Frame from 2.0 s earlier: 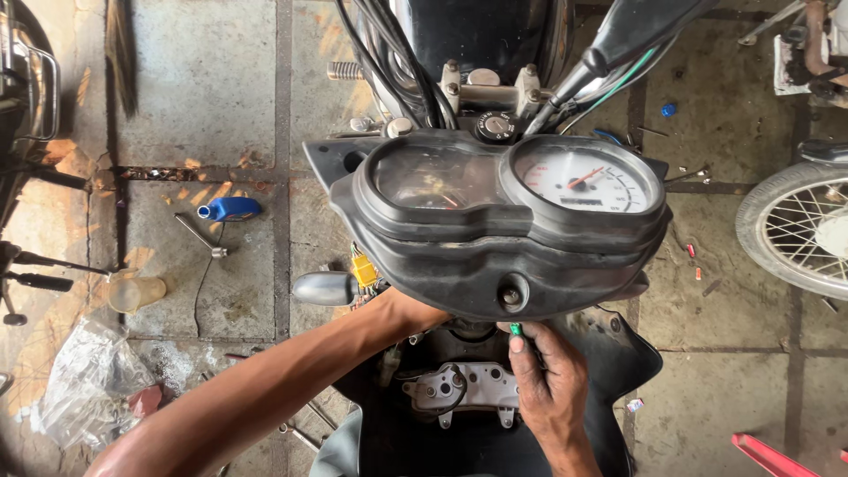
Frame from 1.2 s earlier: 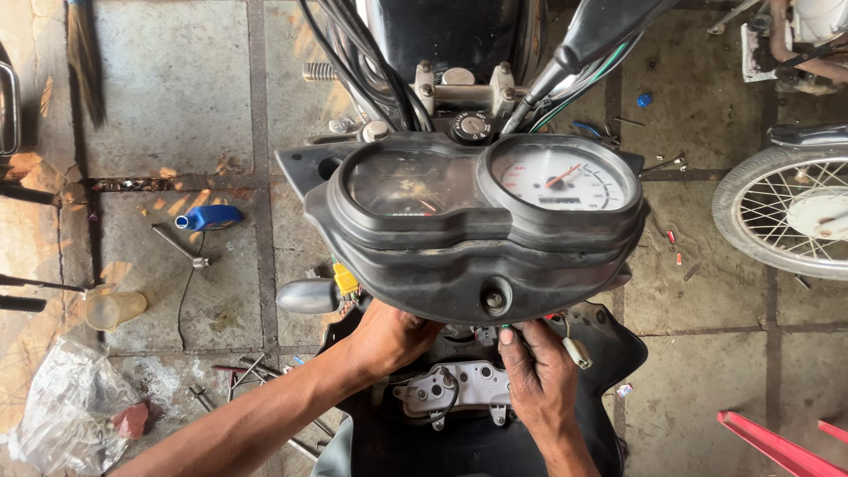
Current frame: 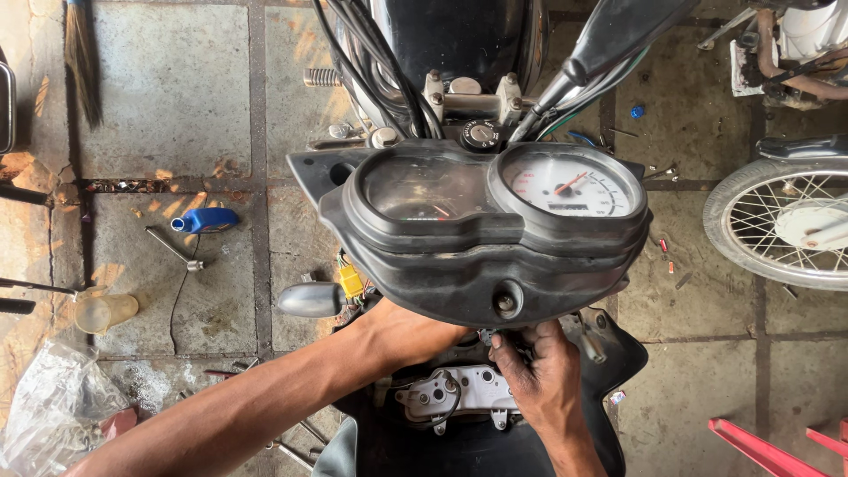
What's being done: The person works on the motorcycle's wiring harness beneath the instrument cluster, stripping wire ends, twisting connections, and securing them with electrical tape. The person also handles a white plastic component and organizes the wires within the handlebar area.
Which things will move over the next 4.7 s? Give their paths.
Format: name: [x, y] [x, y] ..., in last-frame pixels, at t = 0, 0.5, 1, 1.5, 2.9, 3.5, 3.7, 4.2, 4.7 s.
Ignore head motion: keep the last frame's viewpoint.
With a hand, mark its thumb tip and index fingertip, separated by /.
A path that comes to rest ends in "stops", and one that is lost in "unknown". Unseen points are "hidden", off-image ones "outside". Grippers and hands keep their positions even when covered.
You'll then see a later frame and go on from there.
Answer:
green wire connector: hidden hidden [501, 329] [496, 331] [482, 322] [486, 309] stops
left hand: [474, 321]/[493, 304] [483, 322]/[510, 297] [480, 320]/[501, 296] [461, 314]/[483, 302] [474, 307]/[480, 316] [415, 343]/[417, 315] [323, 364]/[324, 334] [366, 359]/[352, 333] [524, 397]/[518, 361]
right hand: [497, 338]/[509, 322] [497, 335]/[503, 322] [504, 335]/[508, 318] [504, 338]/[506, 320] [486, 338]/[486, 338] [540, 347]/[542, 332] [555, 388]/[554, 363] [516, 439]/[517, 388] [558, 455]/[559, 415]

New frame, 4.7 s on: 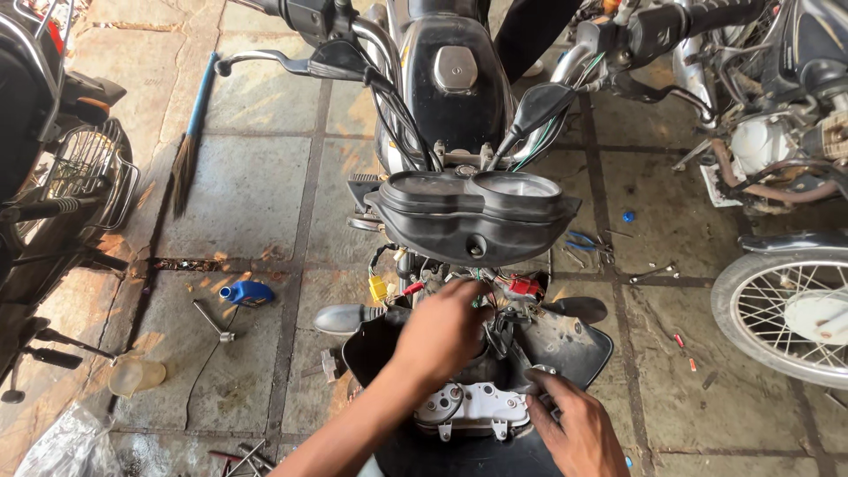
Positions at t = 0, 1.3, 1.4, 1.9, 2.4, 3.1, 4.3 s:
left hand: [490, 312]/[487, 290] [459, 376]/[449, 377] [420, 344]/[419, 345] [404, 301]/[400, 294] [412, 325]/[411, 311] [438, 350]/[443, 351] [397, 300]/[409, 285]
right hand: [531, 400]/[532, 371] [469, 398]/[471, 387] [477, 391]/[480, 384] [533, 375]/[533, 368] [523, 382]/[524, 376] [488, 363]/[493, 362] [521, 351]/[520, 345]

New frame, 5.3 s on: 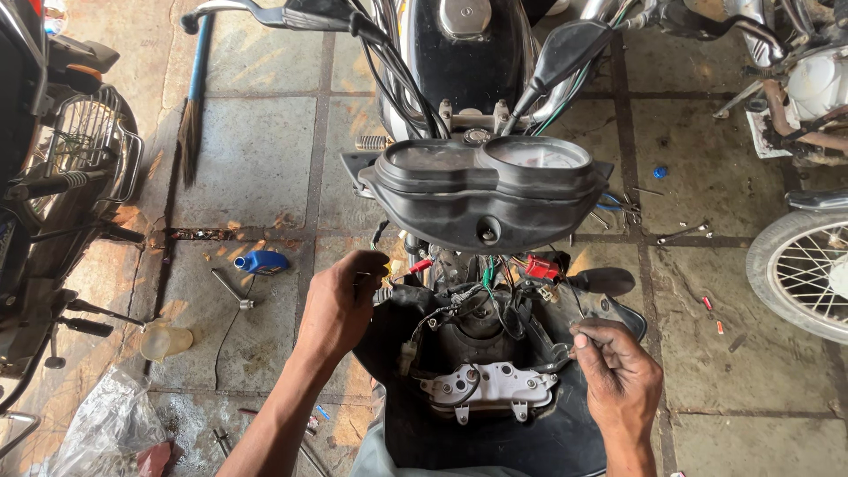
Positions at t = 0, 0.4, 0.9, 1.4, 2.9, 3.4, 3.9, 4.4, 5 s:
thin dark wire with bare end: [578, 322] [581, 322] [590, 318] [590, 316] [581, 318] [578, 324] [548, 331] [502, 360] [504, 358]
wire with white plastic sleeve connector: hidden hidden hidden hidden hidden hidden [468, 360] [453, 362] [426, 332]
left hand: [375, 275]/[382, 259] [396, 295]/[401, 280] [427, 313]/[427, 304] [418, 295]/[416, 285] [488, 309]/[486, 294] [483, 325]/[479, 316] [473, 391]/[482, 368] [461, 379]/[473, 348] [420, 333]/[434, 325]
right hand: [578, 341]/[580, 330] [581, 341]/[581, 332] [595, 340]/[598, 332] [600, 339]/[601, 329] [586, 338]/[586, 326] [583, 343]/[583, 333] [554, 342]/[549, 334] [506, 379]/[500, 374] [510, 368]/[503, 364]

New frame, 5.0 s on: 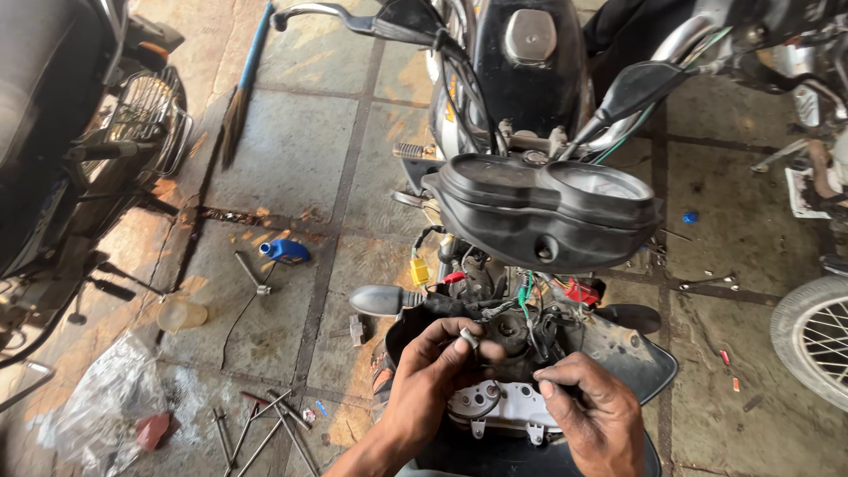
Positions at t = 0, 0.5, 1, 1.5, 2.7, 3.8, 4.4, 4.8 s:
thin dark wire with bare end: [541, 375] [536, 360] [539, 359] [520, 379] [535, 365] [522, 368] [523, 370] [524, 378]
wire with white plastic sleeve connector: [469, 338] [463, 333] [483, 350] hidden [480, 346] [489, 356] [493, 359] [509, 379]
left hand: [464, 338]/[477, 332] [454, 331]/[465, 326] [486, 357]/[499, 346] [507, 386]/[511, 369] [471, 344]/[490, 332] [480, 353]/[489, 349] [492, 376]/[495, 345] [495, 394]/[496, 340]
right hand: [546, 385]/[539, 381] [541, 374]/[538, 365] [542, 369]/[542, 362] [523, 387]/[525, 379] [542, 369]/[540, 362] [529, 372]/[527, 367] [530, 373]/[527, 368] [533, 382]/[531, 373]

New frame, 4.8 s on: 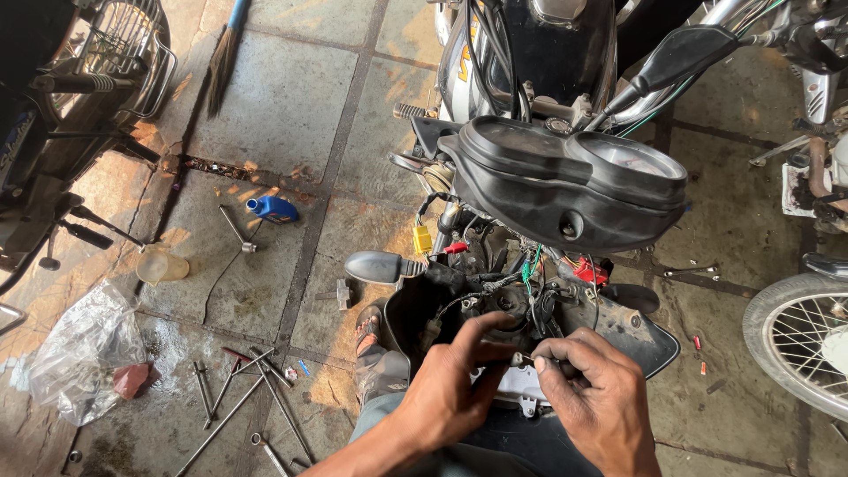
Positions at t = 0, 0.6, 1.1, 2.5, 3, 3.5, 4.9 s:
wire with white plastic sleeve connector: [517, 358] [522, 364] [522, 363] hidden hidden hidden [533, 369]
left hand: [500, 371]/[506, 317] [491, 391]/[515, 321] [487, 388]/[517, 322] [498, 384]/[523, 340] [509, 380]/[522, 345] [506, 379]/[515, 358] [513, 375]/[525, 357]

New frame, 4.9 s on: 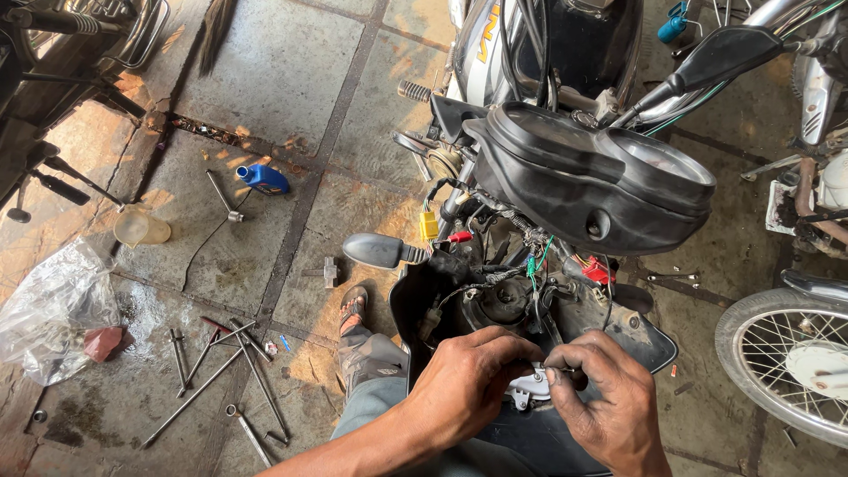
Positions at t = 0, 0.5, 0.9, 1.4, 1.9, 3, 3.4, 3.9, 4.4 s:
thin dark wire with bare end: [542, 366] [546, 362] [557, 357] [541, 351] [535, 354] [569, 342] [561, 345] [575, 340] [562, 342]
wire with white plastic sleeve connector: [535, 366] [539, 363] [558, 347] [582, 326] stops
left hand: [523, 373]/[538, 356] [528, 372]/[539, 354] [518, 371]/[526, 328] [528, 382]/[544, 352] [478, 340]/[485, 307] [480, 308]/[486, 281] [542, 358]/[556, 340] [512, 323]/[508, 317] [556, 348]/[553, 352]
right hand: [551, 368]/[554, 362] [554, 365]/[557, 357] [563, 360]/[568, 343] [547, 366]/[553, 342] [546, 358]/[550, 350] [583, 354]/[584, 353] [568, 353]/[563, 355] [584, 352]/[583, 349] [565, 364]/[564, 357]

